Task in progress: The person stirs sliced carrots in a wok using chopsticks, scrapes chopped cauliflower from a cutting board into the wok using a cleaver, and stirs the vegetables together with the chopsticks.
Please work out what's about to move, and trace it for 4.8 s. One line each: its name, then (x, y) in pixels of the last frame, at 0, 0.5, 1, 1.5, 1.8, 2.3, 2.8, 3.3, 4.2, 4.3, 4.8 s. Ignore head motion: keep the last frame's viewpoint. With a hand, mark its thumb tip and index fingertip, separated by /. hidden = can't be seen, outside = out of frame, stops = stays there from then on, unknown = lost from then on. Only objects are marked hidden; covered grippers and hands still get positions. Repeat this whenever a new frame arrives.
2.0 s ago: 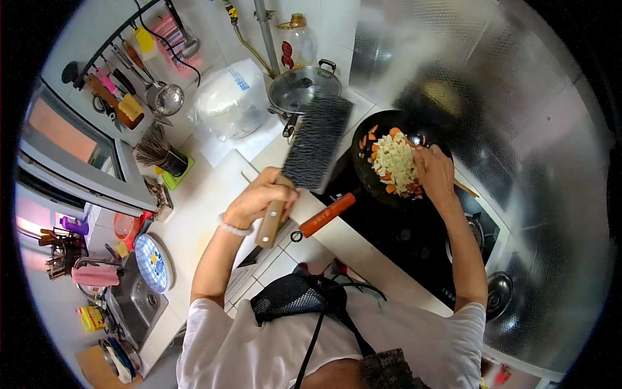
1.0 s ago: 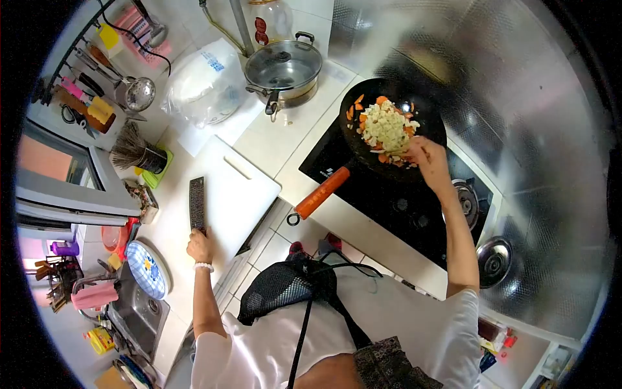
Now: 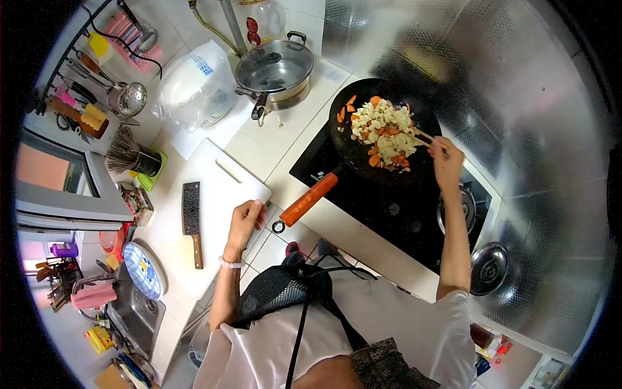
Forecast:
pair of wooden chopsticks: (425, 139) (366, 141) (413, 112) (382, 153) (400, 131) (396, 128) (398, 132) (422, 129) (437, 108) (430, 110) (409, 108)
left hand: (258, 201)/(265, 212) (286, 224)/(287, 213) (291, 227)/(292, 218) (292, 225)/(292, 222) stops
right hand: (431, 141)/(432, 138) (372, 145)/(371, 137) (422, 110)/(421, 109) (398, 148)/(394, 148) (406, 134)/(407, 132) (405, 131)/(405, 129) (419, 131)/(415, 134) (438, 124)/(434, 125) (461, 103)/(456, 106) (453, 109)/(449, 111) (435, 109)/(431, 110)

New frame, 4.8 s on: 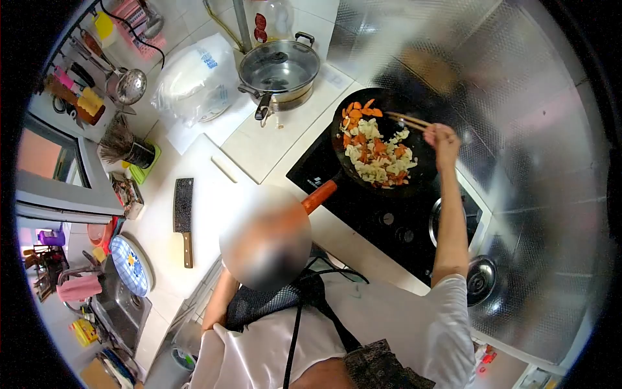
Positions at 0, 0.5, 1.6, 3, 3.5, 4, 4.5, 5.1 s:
pair of wooden chopsticks: (412, 122) (387, 123) (387, 138) (404, 147) (408, 151) (403, 147) (418, 159) (413, 148)
right hand: (438, 125)/(433, 125) (417, 113)/(412, 117) (398, 131)/(395, 132) (410, 149)/(409, 147) (417, 155)/(416, 151) (412, 144)/(409, 145) (435, 156)/(430, 157) (438, 151)/(433, 148)

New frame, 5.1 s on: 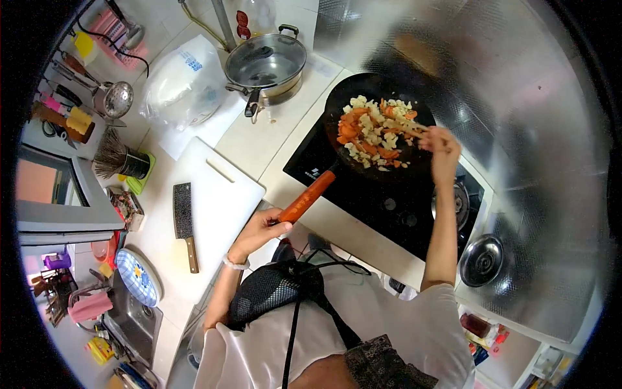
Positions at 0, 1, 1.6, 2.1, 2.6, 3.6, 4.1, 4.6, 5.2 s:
pair of wooden chopsticks: (409, 130) (410, 134) (429, 126) (413, 153) (432, 126) (421, 168) (438, 139) (426, 112) (385, 136)
right hand: (435, 131)/(429, 129) (432, 117)/(427, 123) (446, 123)/(441, 123) (439, 139)/(432, 142) (450, 126)/(444, 125) (446, 152)/(440, 155) (460, 135)/(455, 135) (453, 106)/(448, 111) (408, 113)/(401, 121)

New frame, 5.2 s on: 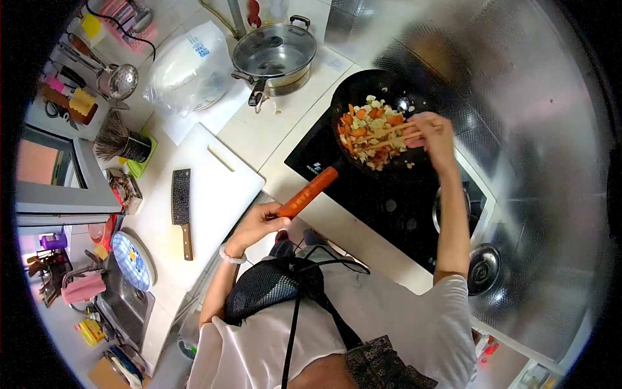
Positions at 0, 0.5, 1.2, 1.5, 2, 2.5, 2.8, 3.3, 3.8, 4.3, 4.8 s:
pair of wooden chopsticks: (391, 135) (433, 116) (414, 130) (439, 139) (389, 115) (420, 109) (397, 127) (427, 125) (396, 131) (405, 140) (418, 151)
right hand: (416, 114)/(409, 121) (454, 115)/(449, 116) (436, 127)/(431, 126) (466, 138)/(461, 137) (409, 106)/(403, 106) (441, 108)/(436, 109) (426, 112)/(419, 119) (445, 119)/(438, 119) (413, 124)/(408, 124) (427, 136)/(421, 134) (434, 146)/(427, 149)

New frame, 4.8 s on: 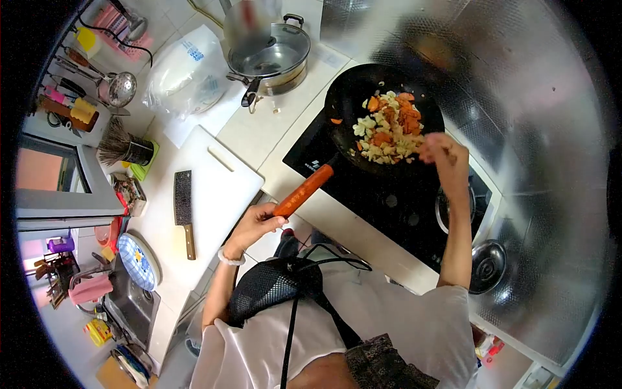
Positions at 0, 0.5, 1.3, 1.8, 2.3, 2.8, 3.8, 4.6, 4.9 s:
pair of wooden chopsticks: (413, 145) (443, 143) (411, 143) (394, 139) (371, 117) (371, 101) (414, 108) (448, 128) (417, 132)
right hand: (429, 139)/(423, 142) (462, 140)/(454, 140) (423, 140)/(420, 142) (406, 131)/(402, 133) (382, 110)/(381, 114) (378, 91)/(380, 95) (435, 102)/(432, 105) (469, 119)/(464, 123) (445, 127)/(439, 128)

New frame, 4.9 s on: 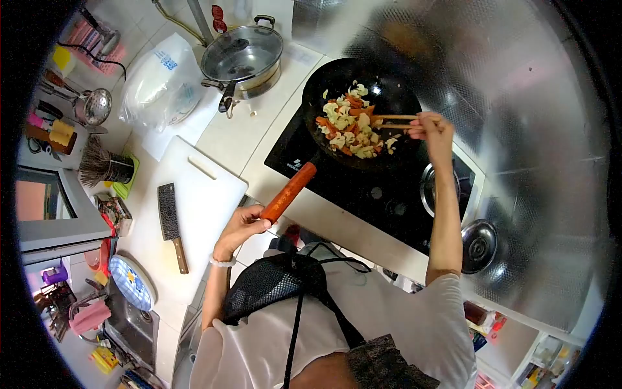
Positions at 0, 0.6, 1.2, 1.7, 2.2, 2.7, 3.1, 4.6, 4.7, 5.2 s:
pair of wooden chopsticks: (397, 122) (430, 123) (370, 137) (369, 132) (396, 112) (380, 134) (369, 110) (369, 120) (367, 120) (422, 119)
right hand: (424, 114)/(418, 116) (462, 119)/(456, 120) (392, 132)/(386, 133) (374, 134)/(376, 132) (407, 113)/(404, 113) (394, 130)/(392, 131) (379, 107)/(378, 109) (385, 117)/(380, 117) (384, 116)/(378, 113) (447, 111)/(441, 112)

